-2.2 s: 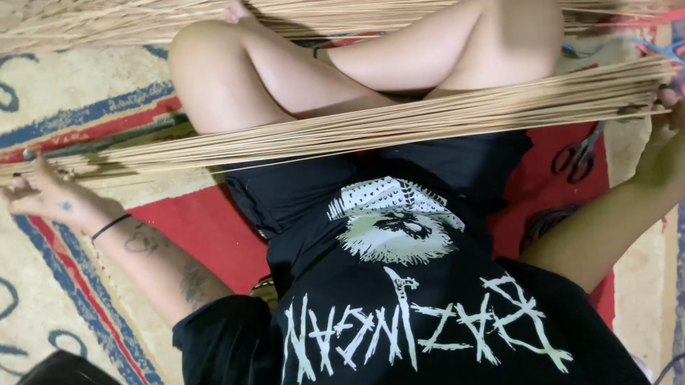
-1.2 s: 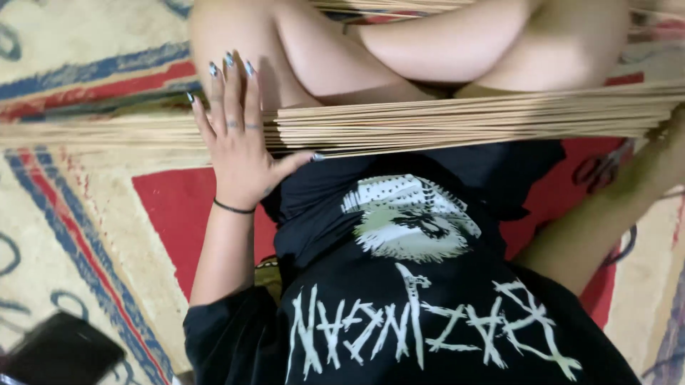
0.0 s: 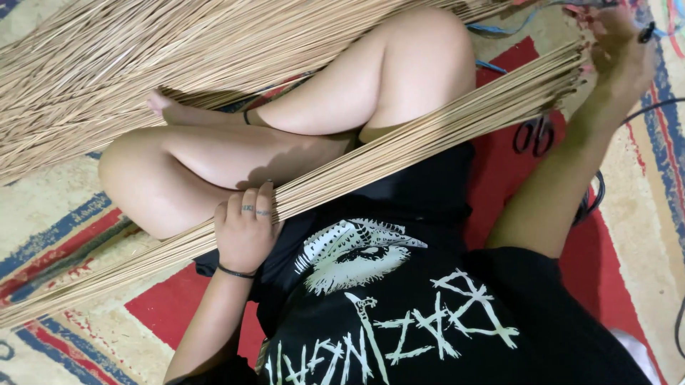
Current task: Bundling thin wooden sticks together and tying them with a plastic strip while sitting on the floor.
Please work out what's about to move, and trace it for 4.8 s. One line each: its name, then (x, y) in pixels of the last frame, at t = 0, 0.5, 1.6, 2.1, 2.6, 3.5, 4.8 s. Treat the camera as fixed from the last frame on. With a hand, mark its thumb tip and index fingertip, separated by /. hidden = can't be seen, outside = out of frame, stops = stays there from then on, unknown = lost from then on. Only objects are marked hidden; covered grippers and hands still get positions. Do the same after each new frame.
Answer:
bundle of thin wooden sticks: (310, 187) (280, 188) (244, 200) (253, 210) (216, 333) stops
single thin wooden stick: hidden hidden hidden (212, 33) (179, 239) (185, 313) (254, 277)
left hand: (278, 217)/(267, 183) (296, 209)/(253, 173) (263, 189)/(251, 186) (285, 193)/(277, 173) (212, 229)/(228, 217) (208, 323)/(233, 284) (232, 294)/(245, 273)

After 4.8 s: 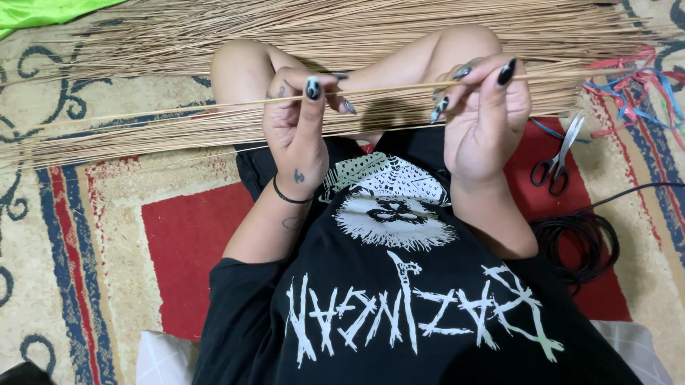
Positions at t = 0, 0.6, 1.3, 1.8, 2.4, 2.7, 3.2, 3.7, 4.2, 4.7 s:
bundle of thin wooden sticks: (337, 114) (337, 114) (337, 114) (337, 114) (337, 114) (337, 114) (337, 114) (337, 114) (349, 125) (348, 147)
single thin wooden stick: (332, 94) (342, 93) (356, 87) (373, 91) (306, 78) (316, 71) (302, 68) (320, 60) (411, 119) (404, 171)
left hand: (314, 86)/(326, 87) (355, 92)/(368, 91) (337, 80)/(355, 81) (349, 87)/(373, 82) (326, 77)/(352, 72) (275, 74)/(306, 67) (135, 91)/(166, 80) (130, 106)/(143, 84) (364, 148)/(358, 102) (301, 181)/(278, 123)
right hand: (504, 70)/(475, 79) (465, 85)/(445, 90) (480, 75)/(468, 79) (460, 80)/(452, 79) (510, 57)/(492, 62) (521, 48)/(502, 54) (550, 31)/(533, 38) (511, 45)/(498, 46) (469, 99)/(465, 94) (660, 118)/outside

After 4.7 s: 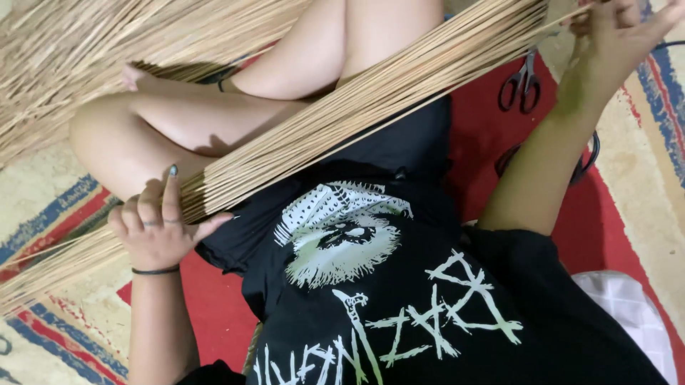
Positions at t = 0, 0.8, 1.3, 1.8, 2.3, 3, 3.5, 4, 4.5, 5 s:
bundle of thin wooden sticks: (268, 158) (296, 163) (280, 170) (277, 168) (293, 155) (298, 160) (327, 150) (324, 154) (335, 148) (352, 150)
single thin wooden stick: (348, 139) (359, 148) (342, 148) hidden hidden hidden hidden hidden hidden hidden
left hand: (236, 213)/(176, 171) (300, 154)/(312, 150) (315, 158)/(310, 155) (313, 146)/(319, 145) (358, 151)/(358, 115) (390, 122)/(390, 117) (418, 127)/(406, 125) (415, 141)/(404, 141) (429, 111)/(419, 102) (425, 125)/(411, 128)
right hand: outside (577, 17)/outside (546, 2)/outside outside (473, 20)/(449, 32) (491, 35)/(453, 35) (469, 39)/(454, 67) (481, 37)/(478, 67) (466, 39)/(462, 53) (485, 6)/(444, 26)

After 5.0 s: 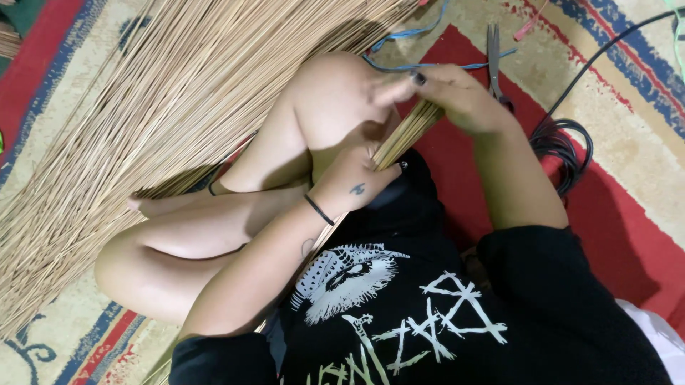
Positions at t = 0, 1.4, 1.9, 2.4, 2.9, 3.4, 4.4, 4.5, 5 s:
bundle of thin wooden sticks: (326, 230) (326, 216) (333, 215) (323, 217) (327, 215) (331, 212) (334, 241) (335, 240) (338, 226)
blue plastic strip: (462, 66) (548, 8) (347, 87) (367, 61) (476, 63) stops
red plastic strip: (530, 24) (530, 24) (530, 24) (530, 24) (533, 21) (553, 23) (402, 115) (410, 122) (395, 111)
left hand: (396, 170)/(382, 177) (405, 159)/(389, 162) (413, 146)/(401, 116) (400, 131)/(393, 109) (397, 143)/(378, 150) (409, 153)/(402, 147) (399, 127)/(409, 127) (399, 129)/(405, 144) (403, 113)/(404, 129)
right hand: (421, 70)/(385, 87) (535, 18)/(534, 20) (395, 127)/(390, 120) (449, 102)/(439, 95) (502, 45)/(507, 33) (540, 46)/(563, 20) (402, 93)/(393, 95) (393, 86)/(386, 89) (440, 88)/(443, 78)

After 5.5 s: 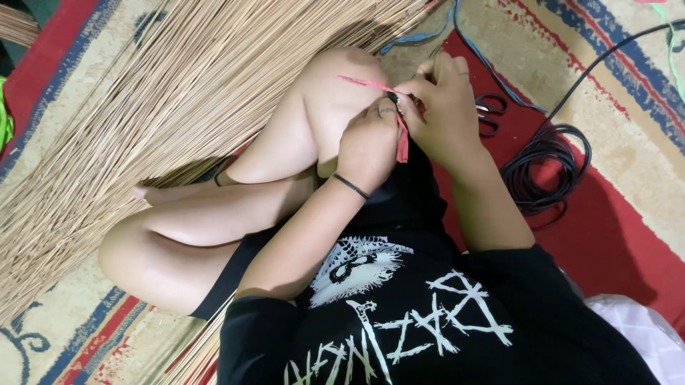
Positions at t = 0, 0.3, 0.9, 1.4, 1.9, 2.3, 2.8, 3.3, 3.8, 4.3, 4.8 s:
bundle of thin wooden sticks: (326, 198) (333, 208) (299, 202) (306, 194) (307, 197) (303, 207) (301, 208) (290, 224) (299, 202) (300, 203) (307, 195)
red plastic strip: (396, 102) (378, 113) (418, 108) (409, 98) (421, 104) (425, 109) (420, 113) (430, 110) (411, 87) (406, 60) (406, 60)
left hand: (387, 120)/(387, 116) (412, 110)/(387, 109) (403, 117)/(406, 117) (409, 128)/(404, 110) (425, 137)/(412, 134) (428, 147)/(406, 151) (417, 143)/(410, 140) (404, 146)/(403, 126) (349, 183)/(338, 188) (351, 182)/(337, 189) (352, 177)/(338, 186)
right hand: (397, 96)/(398, 93) (428, 106)/(420, 106) (418, 96)/(419, 98) (407, 85)/(439, 35) (462, 57)/(448, 82) (476, 64)/(441, 78) (445, 70)/(411, 90) (429, 94)/(434, 113) (433, 61)/(426, 77) (465, 32)/(410, 48) (477, 45)/(448, 31)

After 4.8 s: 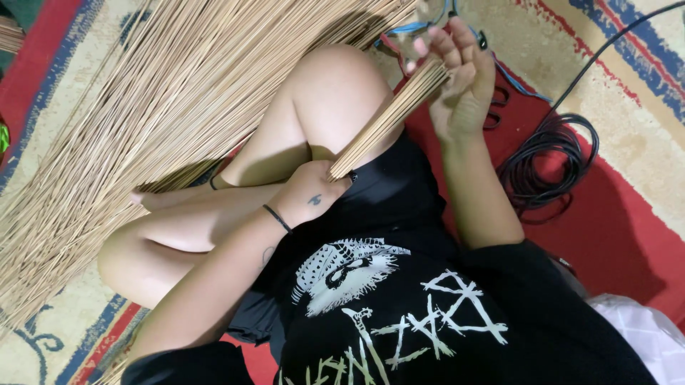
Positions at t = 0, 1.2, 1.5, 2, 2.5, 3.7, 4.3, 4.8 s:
bundle of thin wooden sticks: (305, 201) (333, 198) (331, 196) (339, 195) (334, 203) (334, 201) (335, 199) (336, 196)
red plastic strip: (394, 53) (394, 53) (401, 58) (449, 87) (378, 141) (438, 104) (419, 116) (401, 126)
left hand: (350, 179)/(337, 189) (417, 146)/(397, 149) (405, 140)/(389, 144) (419, 115)/(410, 115) (396, 109)/(399, 115) (413, 105)/(410, 103) (416, 111)/(412, 103) (418, 104)/(412, 98)
right hand: (477, 40)/(446, 25) (435, 50)/(445, 80) (445, 64)/(456, 69) (431, 93)/(445, 102) (384, 156)/(392, 151) (443, 109)/(463, 99) (430, 126)/(454, 122) (408, 142)/(419, 130)

